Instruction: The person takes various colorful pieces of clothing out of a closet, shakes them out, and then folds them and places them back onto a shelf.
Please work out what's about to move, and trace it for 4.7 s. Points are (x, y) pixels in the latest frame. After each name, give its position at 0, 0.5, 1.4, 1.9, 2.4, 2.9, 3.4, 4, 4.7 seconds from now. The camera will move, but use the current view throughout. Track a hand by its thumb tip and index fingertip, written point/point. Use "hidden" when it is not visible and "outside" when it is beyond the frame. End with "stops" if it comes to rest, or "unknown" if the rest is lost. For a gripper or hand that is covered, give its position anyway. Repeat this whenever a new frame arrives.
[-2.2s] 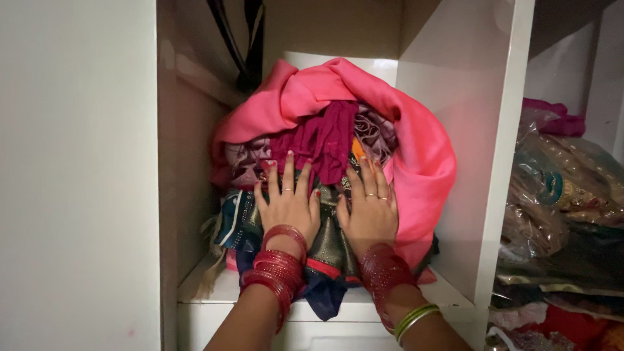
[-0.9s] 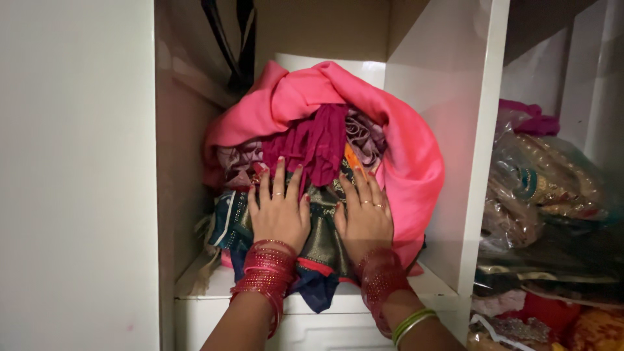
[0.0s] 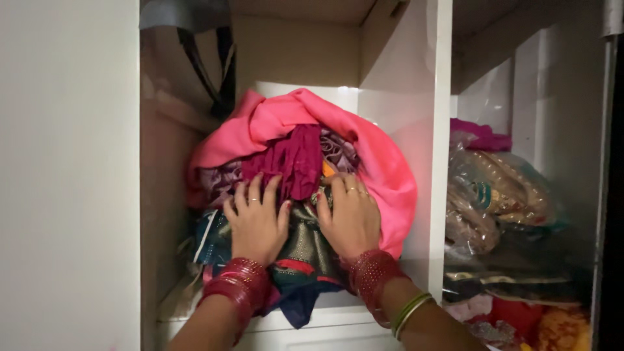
bright pink cloth: (327, 120) (317, 110) (298, 98) (300, 89) (308, 79) (331, 88) (294, 120) (302, 113) (321, 119)
left hand: (287, 203)/(275, 176) (288, 154)/(278, 129) (289, 155)/(266, 88) (290, 125)/(268, 79) (296, 135)/(259, 74) (247, 120)/(261, 102) (243, 134)/(261, 97) (294, 162)/(313, 124) (305, 142)/(306, 110)
right hand: (321, 195)/(328, 183) (308, 138)/(314, 125) (279, 125)/(290, 63) (315, 97)/(307, 87) (340, 86)/(330, 67) (376, 90)/(370, 64) (289, 139)/(282, 100) (328, 112)/(326, 98) (330, 158)/(327, 125)

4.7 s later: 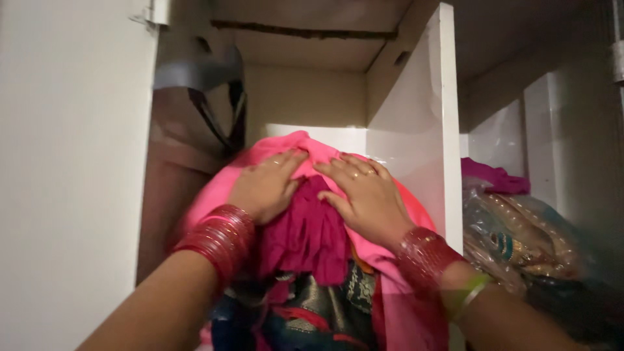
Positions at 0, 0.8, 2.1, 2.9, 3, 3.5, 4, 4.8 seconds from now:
bright pink cloth: (312, 161) (322, 156) (321, 163) (310, 167) (313, 167) (309, 176) (311, 180) (299, 197)
magenta drawstring garment: (304, 234) (304, 234) (338, 224) (319, 241) (319, 244) (349, 263) (290, 244) (290, 244)
left hand: (301, 181)/(302, 152) (299, 181)/(297, 166) (291, 178)/(293, 160) (287, 186)/(288, 171) (287, 187)/(288, 173) (290, 191)/(292, 179) (293, 196)/(293, 182) (314, 226)/(264, 159)
right hand: (323, 196)/(320, 165) (350, 180)/(353, 164) (399, 197)/(380, 186) (344, 223)/(326, 209) (347, 227)/(332, 215) (407, 245)/(385, 239) (372, 234)/(373, 218) (281, 173)/(300, 170)

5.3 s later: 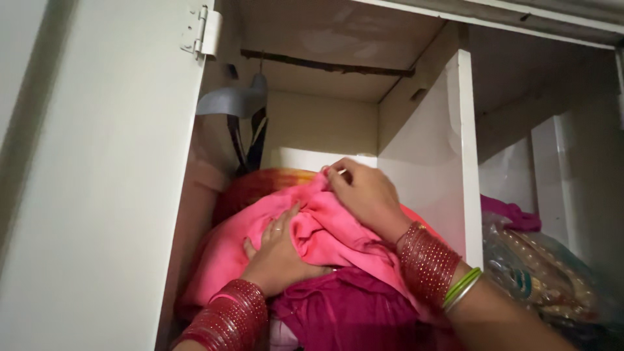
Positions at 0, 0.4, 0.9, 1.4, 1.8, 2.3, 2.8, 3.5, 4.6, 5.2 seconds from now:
bright pink cloth: (322, 232) (316, 251) (318, 246) (324, 243) (324, 244) (328, 252) (321, 245) (372, 246) (353, 272) outside
magenta drawstring garment: (346, 312) (346, 312) (346, 312) (346, 312) (346, 312) (346, 312) (346, 312) outside outside hidden
left hand: (333, 275)/(294, 205) (330, 289)/(298, 210) (330, 288)/(295, 212) (333, 284)/(293, 212) (334, 290)/(302, 215) (325, 290)/(289, 220) (334, 296)/(288, 225) (319, 294)/(295, 218) (326, 349)/(306, 248) outside/(352, 300)
right hand: (327, 173)/(332, 178) (312, 227)/(312, 228) (318, 182)/(330, 176) (327, 205)/(327, 175) (326, 202)/(324, 203) (309, 247)/(313, 214) (344, 240)/(341, 219) (457, 230)/(459, 205) (414, 238)/(415, 219) (519, 290)/(521, 254)

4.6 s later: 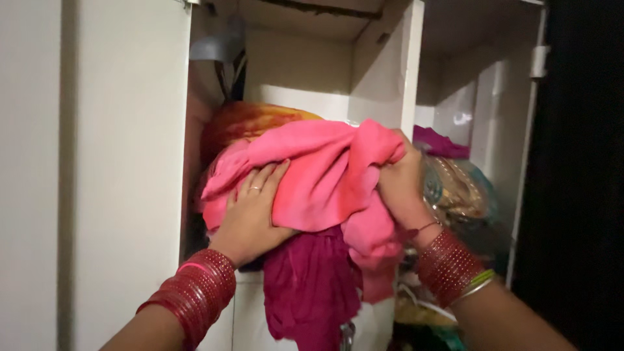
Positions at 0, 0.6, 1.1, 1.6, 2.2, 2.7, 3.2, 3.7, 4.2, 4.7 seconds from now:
bright pink cloth: (322, 180) (348, 236) outside hidden hidden hidden hidden hidden hidden hidden
left hand: (297, 229)/(285, 160) (319, 255)/(317, 196) outside/(363, 335) unknown
right hand: (370, 155)/(372, 141) (423, 187)/(431, 165) (587, 335)/(578, 310) unknown

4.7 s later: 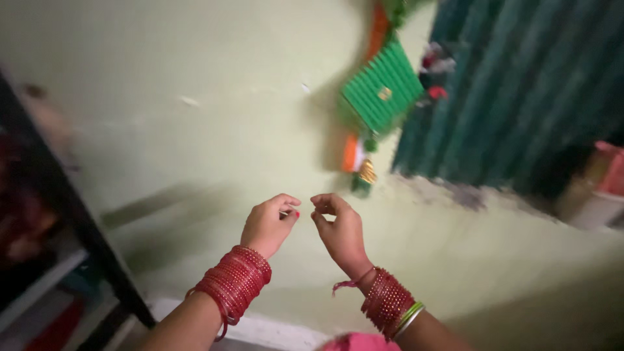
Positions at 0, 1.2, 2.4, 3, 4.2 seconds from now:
left hand: (296, 213)/(297, 205) outside unknown
right hand: (314, 216)/(315, 202) outside unknown

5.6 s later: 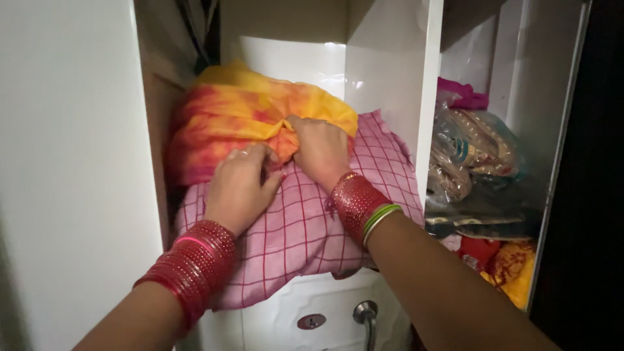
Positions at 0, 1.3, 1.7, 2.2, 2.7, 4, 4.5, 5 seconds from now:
yellow and red tie-dye cloth: (258, 122) (298, 88) (330, 71) (314, 86) (315, 104) (318, 103) (312, 95) (329, 90)
mauve checked cloth: (297, 219) (299, 185) (291, 159) (284, 161) (238, 162) (262, 134) (271, 143) (260, 141)
left hand: (285, 175)/(271, 158) (301, 189)/(277, 107) (293, 160)/(262, 84) (295, 158)/(272, 88) (284, 149)/(267, 112) (282, 162)/(270, 131) (282, 167)/(268, 135) (320, 142)/(281, 79)
right hand: (302, 144)/(290, 123) (396, 94)/(390, 75) (446, 67)/(446, 44) (372, 142)/(366, 80) (304, 168)/(298, 116) (332, 136)/(337, 115) (376, 132)/(371, 107) (423, 115)/(421, 86)

